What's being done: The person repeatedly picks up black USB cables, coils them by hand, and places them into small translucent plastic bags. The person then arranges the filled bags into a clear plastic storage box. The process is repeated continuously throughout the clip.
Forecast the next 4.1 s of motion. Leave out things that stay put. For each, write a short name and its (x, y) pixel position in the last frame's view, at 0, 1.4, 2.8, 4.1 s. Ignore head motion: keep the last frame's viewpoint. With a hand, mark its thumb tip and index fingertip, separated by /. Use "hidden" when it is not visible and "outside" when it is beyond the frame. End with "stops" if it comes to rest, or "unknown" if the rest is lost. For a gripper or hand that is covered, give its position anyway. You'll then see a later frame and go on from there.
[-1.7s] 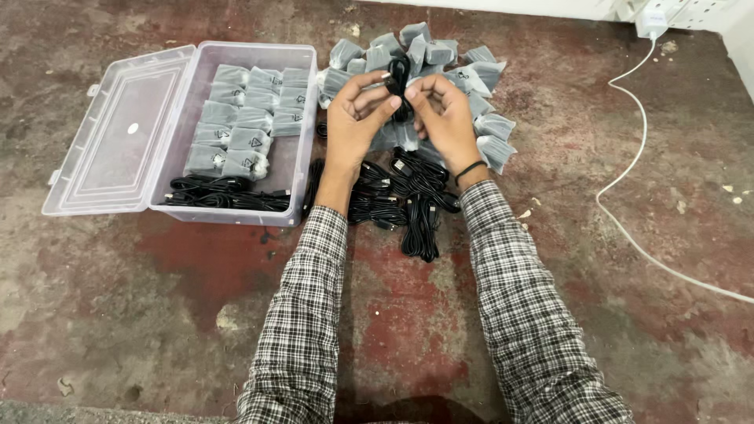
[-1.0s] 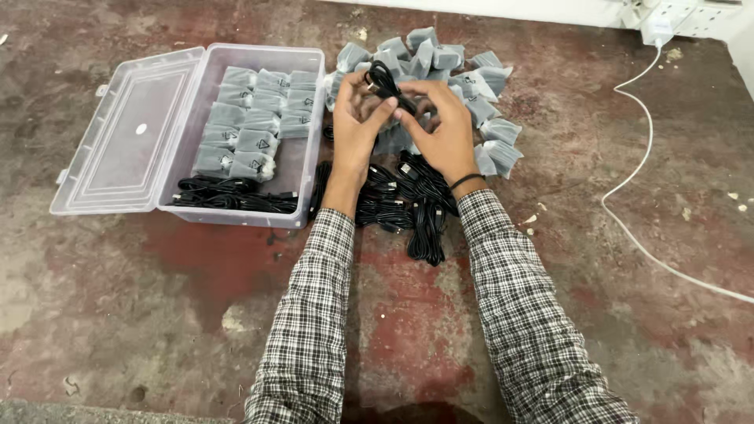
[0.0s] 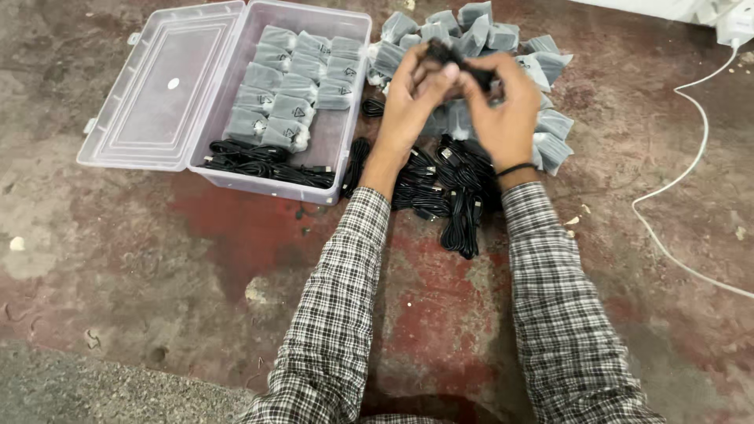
coiled black USB cable: (457, 66) (294, 146) (288, 151) (274, 151)
left hand: (451, 71)/(446, 48) (444, 95)/(448, 80) stops
right hand: (459, 75)/(472, 65) (308, 143)/(311, 136) (304, 137)/(303, 130) (290, 197)/(295, 158)

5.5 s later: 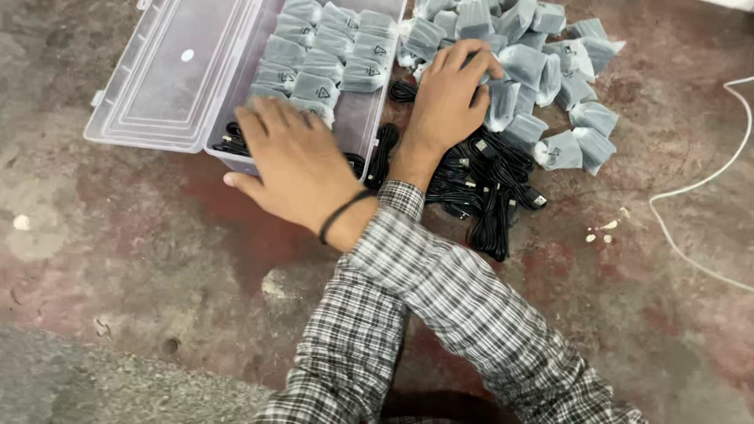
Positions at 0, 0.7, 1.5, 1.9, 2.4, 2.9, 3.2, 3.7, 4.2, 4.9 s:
coiled black USB cable: (351, 164) (288, 143) (314, 147) stops
charger in translucent bag: (594, 118) (594, 118) (594, 118) (592, 120) (630, 99) (536, 72) (513, 76) (508, 87) (521, 84) (505, 67)
left hand: (482, 90)/(493, 73) (486, 91)/(499, 72) (491, 96)/(507, 78) (492, 99)/(509, 82) (492, 94)/(504, 75) (503, 86)/(506, 55) (517, 94)/(524, 56) (516, 93)/(521, 63) (523, 121)/(529, 53) (494, 64)/(489, 56)
right hand: (233, 178)/(245, 108) (291, 183)/(318, 152) (609, 81)/(622, 75) (573, 133)/(593, 103) (623, 82)/(627, 72) (550, 70)/(566, 43) (528, 83)/(535, 68) (539, 76)/(529, 70) (541, 77)/(547, 69) (528, 92)/(534, 70)

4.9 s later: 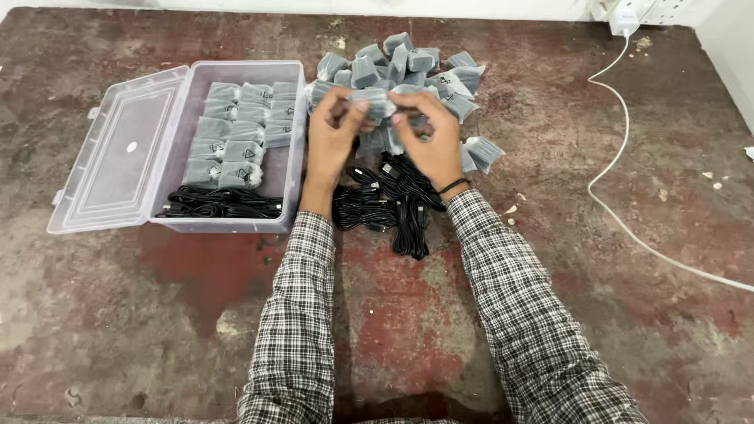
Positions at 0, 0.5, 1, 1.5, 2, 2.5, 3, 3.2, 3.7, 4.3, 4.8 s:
charger in translucent bag: (371, 105) (370, 119) (372, 118) (370, 114) (363, 117) (365, 120) (360, 67) (304, 79) (253, 125) (269, 149) (269, 155)
left hand: (364, 104)/(362, 98) (357, 99)/(376, 107) (360, 101)/(374, 111) (361, 103)/(362, 115) (374, 110)/(371, 115) (384, 125)/(368, 105) (354, 114)/(351, 99) (368, 118)/(356, 101) (366, 121)/(341, 92) (350, 113)/(347, 100) (351, 113)/(348, 100)
right hand: (396, 119)/(393, 102) (385, 126)/(386, 115) (388, 120)/(395, 109) (379, 129)/(389, 100) (377, 129)/(392, 93) (372, 141)/(360, 106) (339, 98)/(355, 51) (287, 108)/(285, 62) (237, 144)/(229, 115) (265, 158)/(256, 141) (265, 158)/(256, 145)

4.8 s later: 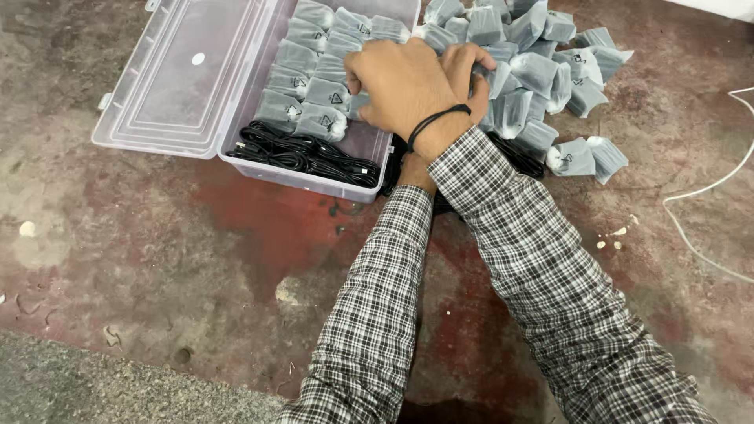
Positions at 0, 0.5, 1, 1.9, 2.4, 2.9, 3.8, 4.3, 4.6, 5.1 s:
charger in translucent bag: hidden hidden (509, 85) (507, 80) (512, 61) (521, 55) (602, 33) (631, 28) (626, 25) (612, 46)
left hand: (480, 79)/(485, 62) (485, 77)/(488, 59) (490, 82)/(496, 69) (510, 99)/(507, 53) (510, 77)/(501, 39) (505, 68)/(495, 31) (593, 56)/outside (594, 34)/(604, 17) (587, 41)/(598, 20) (577, 61)/(584, 44)
right hand: (367, 111)/(364, 93) (371, 84)/(368, 70) (564, 94)/(566, 84) (555, 107)/(557, 97) (547, 85)/(562, 62) (514, 97)/(550, 51) (576, 74)/outside (605, 56)/outside (612, 48)/outside (594, 60)/(624, 7)

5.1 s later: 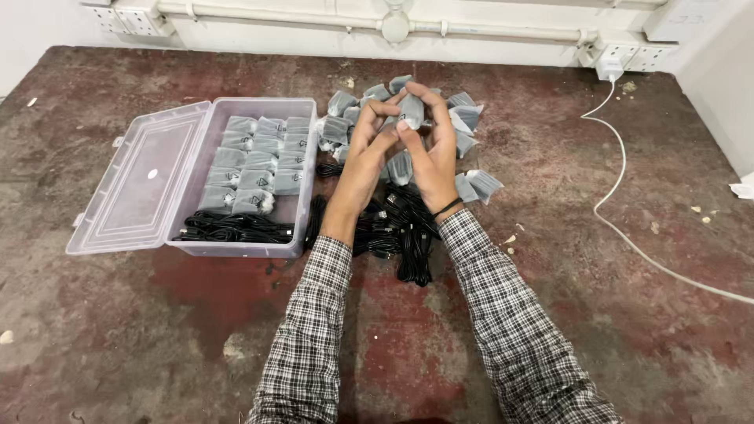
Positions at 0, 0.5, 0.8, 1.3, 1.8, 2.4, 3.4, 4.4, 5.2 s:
charger in translucent bag: (411, 112) (402, 118) (387, 128) (384, 125) (385, 125) (365, 123) (269, 203) (256, 209) (279, 211)
left hand: (395, 125)/(397, 114) (387, 128)/(390, 128) (380, 131)/(376, 124) (376, 133)/(369, 104) (375, 126)/(370, 109) (375, 138)/(365, 126) (378, 157)/(371, 138) stops
right hand: (401, 124)/(411, 88) (393, 145)/(408, 86) (391, 153)/(397, 90) (394, 137)/(399, 120) (394, 127)/(398, 120) (370, 144)/(390, 122) (281, 212)/(276, 188) (265, 195)/(267, 195) (241, 253)/(253, 239)

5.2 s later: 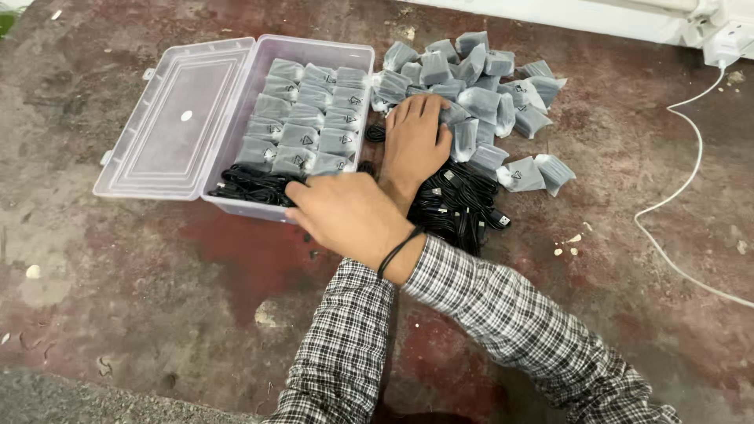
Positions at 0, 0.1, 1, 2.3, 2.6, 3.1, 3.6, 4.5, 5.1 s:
charger in translucent bag: (464, 139) (464, 139) (464, 139) (441, 101) (443, 102) (447, 90) (457, 100) (444, 95) (450, 99)
left hand: (443, 128)/(443, 104) (444, 128)/(444, 104) (446, 129)/(448, 108) (443, 104)/(442, 87) (438, 100)/(439, 86) (435, 101)/(439, 77) (435, 103)/(447, 86) (444, 112)/(427, 88) (441, 103)/(440, 87)
right hand: (291, 217)/(304, 203) (292, 224)/(307, 213) (488, 107)/(497, 110) (481, 124)/(485, 123) (486, 113)/(493, 112) (440, 121)/(459, 75) (448, 119)/(480, 88) (441, 122)/(463, 89) (464, 101)/(462, 99)

